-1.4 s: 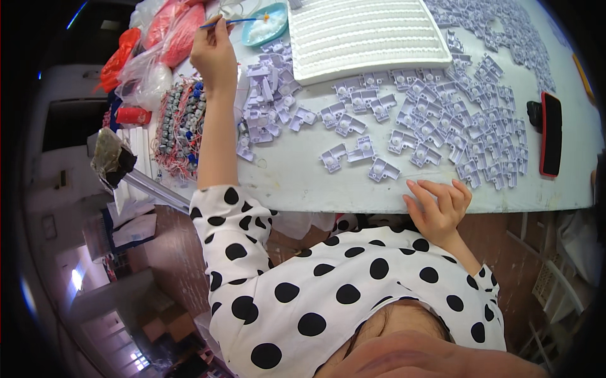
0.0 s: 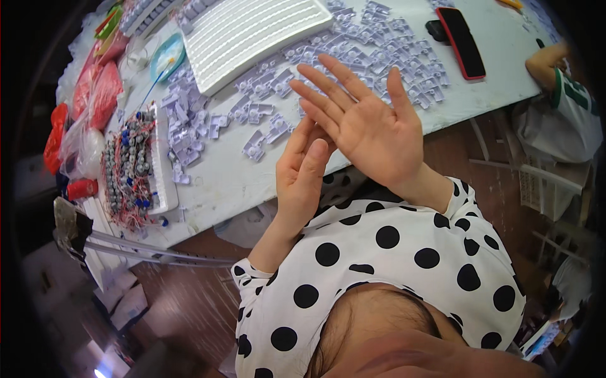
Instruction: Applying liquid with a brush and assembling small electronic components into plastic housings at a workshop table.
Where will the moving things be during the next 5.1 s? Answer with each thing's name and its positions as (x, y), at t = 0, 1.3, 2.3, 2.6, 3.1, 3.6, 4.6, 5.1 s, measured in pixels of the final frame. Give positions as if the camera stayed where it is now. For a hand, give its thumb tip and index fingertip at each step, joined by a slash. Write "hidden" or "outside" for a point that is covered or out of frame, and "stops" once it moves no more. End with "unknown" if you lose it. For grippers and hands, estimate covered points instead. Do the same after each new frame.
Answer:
left hand: (311, 141)/(316, 105) (132, 218)/(140, 205) (155, 205)/(152, 204) (151, 190)/(147, 186) (139, 200)/(141, 192) (142, 200)/(142, 193) (154, 163)/(141, 165) (146, 196)/(138, 196)
right hand: (395, 65)/(316, 59) (367, 164)/(305, 161) (346, 173)/(335, 146) (345, 170)/(335, 143) (265, 208)/(247, 202) (156, 177)/(152, 178) (137, 152)/(132, 157) (153, 163)/(147, 157)

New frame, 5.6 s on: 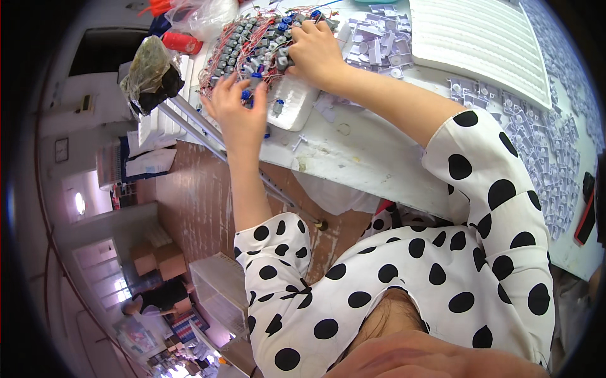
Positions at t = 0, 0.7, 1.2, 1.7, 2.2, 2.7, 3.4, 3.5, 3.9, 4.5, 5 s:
bunch of gray motors with red wires: (272, 45) (269, 46) (270, 51) (272, 53) (266, 50) (267, 50) (263, 54) (262, 51) (260, 54) (258, 55) (255, 62)
left hand: (262, 88)/(250, 83) (241, 71)/(229, 67) (293, 80)/(277, 69) (297, 74)/(279, 62) (283, 73)/(269, 69) (288, 83)/(277, 75) (268, 90)/(270, 78) (270, 85)/(270, 75) (265, 84)/(272, 72) (300, 55)/(292, 41) (289, 46)/(283, 34)
right hand: (291, 70)/(297, 56) (293, 66)/(299, 58) (294, 65)/(284, 59) (299, 66)/(295, 59) (293, 69)/(282, 55) (286, 63)/(281, 54) (271, 57)/(276, 46) (275, 53)/(277, 44) (280, 49)/(281, 46) (314, 40)/(302, 30) (301, 38)/(297, 33)

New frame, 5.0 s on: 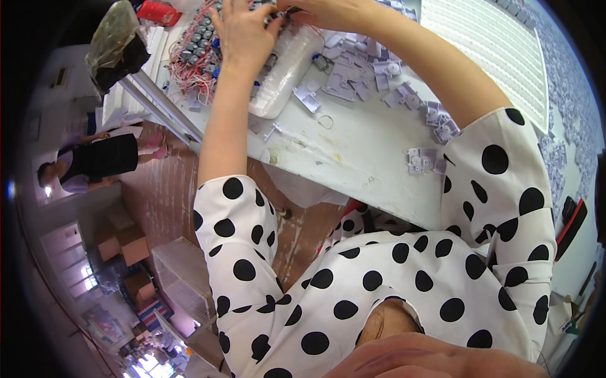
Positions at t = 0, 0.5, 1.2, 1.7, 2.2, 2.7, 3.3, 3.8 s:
bunch of gray motors with red wires: (237, 33) (242, 44) (260, 18) (237, 30) (256, 12) (271, 12) (265, 9) (265, 8)
left hand: (279, 21)/(275, 7) (269, 16)/outside (278, 29)/(275, 21) (289, 7)/outside (273, 19)/(277, 11) outside (273, 29)/(272, 15) (265, 13)/(262, 1)
right hand: (295, 13)/(291, 7) (282, 16)/(284, 11) (281, 6)/(283, 3) (280, 3)/(284, 1) outside outside (296, 14)/(289, 6) (299, 11)/(285, 0)

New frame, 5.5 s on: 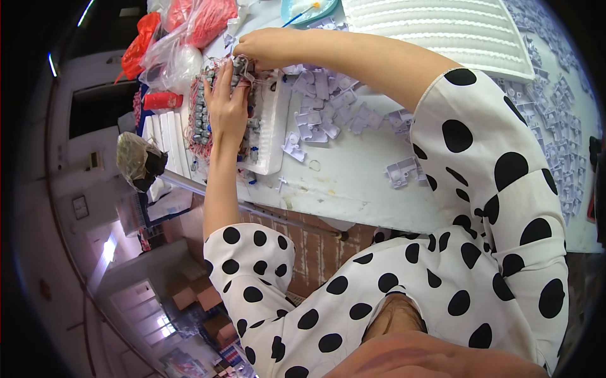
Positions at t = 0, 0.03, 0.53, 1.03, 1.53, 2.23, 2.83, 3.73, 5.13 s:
bunch of gray motors with red wires: (241, 80) (241, 79) (234, 94) (240, 85) (240, 78) (241, 77) (235, 83) (234, 94) (236, 103)
left hand: (243, 87)/(243, 84) (246, 89)/(245, 85) (253, 120)/(250, 115) (253, 100)/(252, 93) (248, 87)/(249, 85) (245, 80)/(246, 77) (242, 92)/(240, 89) (259, 126)/(256, 118) (178, 119)/(179, 109)
right hand: (258, 67)/(244, 57) (258, 67)/(242, 57) (267, 75)/(246, 74) (260, 66)/(245, 62) (248, 56)/(230, 54) (248, 61)/(233, 54) (255, 64)/(232, 63) (279, 77)/(273, 75) (253, 64)/(243, 58)

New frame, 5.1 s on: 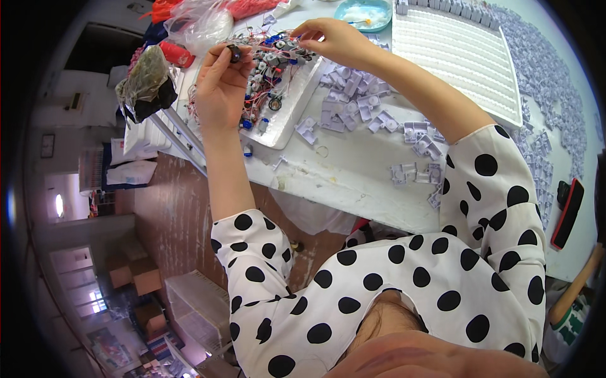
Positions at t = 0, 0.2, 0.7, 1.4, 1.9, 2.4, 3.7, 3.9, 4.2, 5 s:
small blue-capped motor with wired speaker: (294, 43) (292, 57) (296, 59) (367, 70) (355, 75) (373, 69) hidden hidden (577, 242) (481, 222)
left hand: (220, 55)/(228, 45) (213, 60)/(221, 50) (230, 72)/(234, 65) (301, 92)/(301, 86) (314, 73)/(322, 63) (261, 48)/(261, 42) (404, 152)/(413, 122) (421, 178)/(434, 160) (448, 205)/(462, 194) (464, 227)/(475, 211)
right hand: (302, 43)/(293, 35) (296, 58)/(288, 42) (293, 67)/(302, 47) (362, 78)/(357, 69) (355, 79)/(355, 69) (367, 74)/(372, 62) unknown

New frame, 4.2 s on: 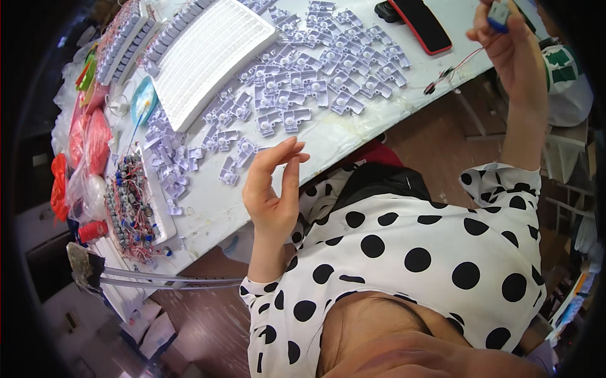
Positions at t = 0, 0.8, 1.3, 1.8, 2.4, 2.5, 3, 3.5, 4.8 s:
small blue-capped motor with wired speaker: (498, 16) (362, 128) (345, 144) (347, 153) (351, 154) (358, 139) (375, 99) (331, 132) (329, 131)
lavender plastic housing: (347, 104) (347, 104) (347, 104) (347, 104) (347, 104) (347, 104) (344, 107) (321, 139) (325, 140)
left hand: (289, 164)/(284, 143) (350, 151)/(344, 126) (335, 156)/(341, 135) (337, 165)/(343, 146) (343, 167)/(344, 144) (342, 161)/(337, 132) (344, 121)/(347, 103) (325, 155)/(318, 129) (200, 166)/(192, 153)
right hand: (520, 14)/outside (368, 138)/(361, 114) (357, 148)/(350, 130) (362, 148)/(351, 140) (365, 151)/(355, 141) (374, 139)/(365, 128) (387, 106)/(383, 90) (348, 139)/(343, 127) (343, 136)/(340, 123)

